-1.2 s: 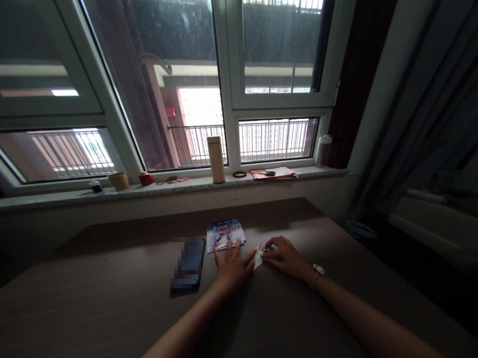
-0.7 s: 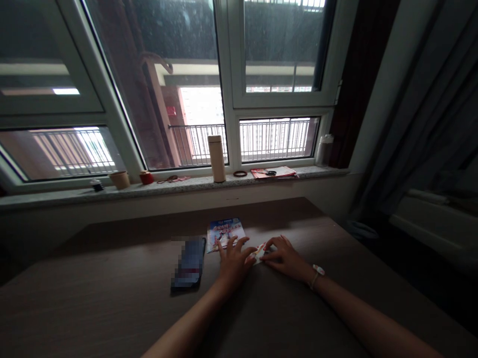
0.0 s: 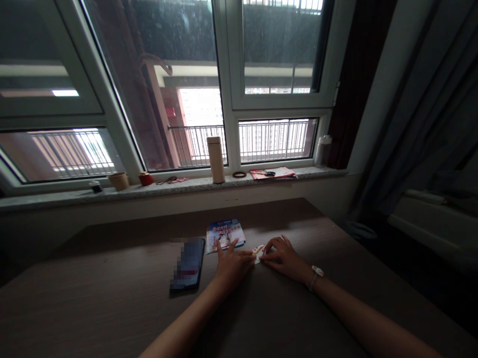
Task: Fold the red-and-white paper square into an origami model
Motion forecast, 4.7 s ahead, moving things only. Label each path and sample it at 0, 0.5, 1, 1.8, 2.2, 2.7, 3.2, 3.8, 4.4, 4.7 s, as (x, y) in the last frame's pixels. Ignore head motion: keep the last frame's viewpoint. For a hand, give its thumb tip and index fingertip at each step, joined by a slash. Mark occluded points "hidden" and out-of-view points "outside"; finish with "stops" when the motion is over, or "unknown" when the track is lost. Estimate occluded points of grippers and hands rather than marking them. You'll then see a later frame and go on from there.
right hand: (265, 263)/(259, 261) (264, 260)/(260, 257) (266, 251)/(265, 250) (264, 252)/(258, 245) (263, 255)/(258, 250) (263, 256)/(254, 250) (263, 255)/(261, 250) (270, 247)/(268, 244) (265, 258)/(261, 258) (262, 261)/(259, 258)

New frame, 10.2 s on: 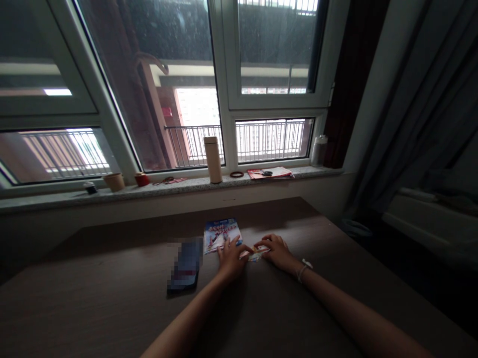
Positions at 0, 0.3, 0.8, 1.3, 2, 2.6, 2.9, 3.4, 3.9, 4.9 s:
right hand: (264, 254)/(255, 247) (264, 253)/(255, 247) (263, 253)/(258, 248) (262, 253)/(264, 252) (262, 255)/(257, 255) (262, 258)/(258, 258) (260, 261)/(255, 261) (261, 259)/(252, 257) (261, 262)/(258, 262) (258, 258)/(258, 260)

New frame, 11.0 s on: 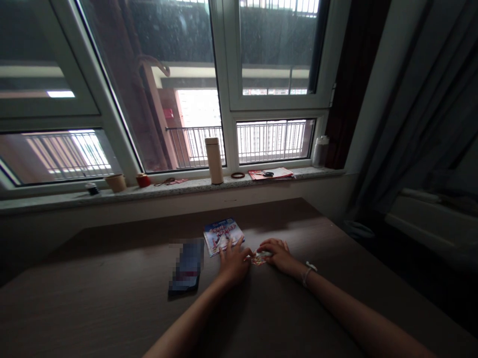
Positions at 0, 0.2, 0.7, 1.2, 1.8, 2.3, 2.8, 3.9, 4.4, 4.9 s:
left hand: (249, 260)/(253, 257) (254, 259)/(254, 258) (253, 260)/(254, 257) (251, 261)/(253, 257) (249, 260)/(251, 253) (248, 259)/(252, 252) (249, 257)/(251, 246) (253, 261)/(255, 257) (252, 259)/(253, 259) (253, 259)/(252, 261)
right hand: (266, 258)/(258, 253) (262, 255)/(257, 253) (263, 257)/(257, 253) (267, 257)/(259, 251) (268, 257)/(259, 250) (263, 252)/(260, 250) (267, 247)/(264, 248) (264, 258)/(261, 258) (261, 259)/(259, 259) (259, 256)/(260, 257)

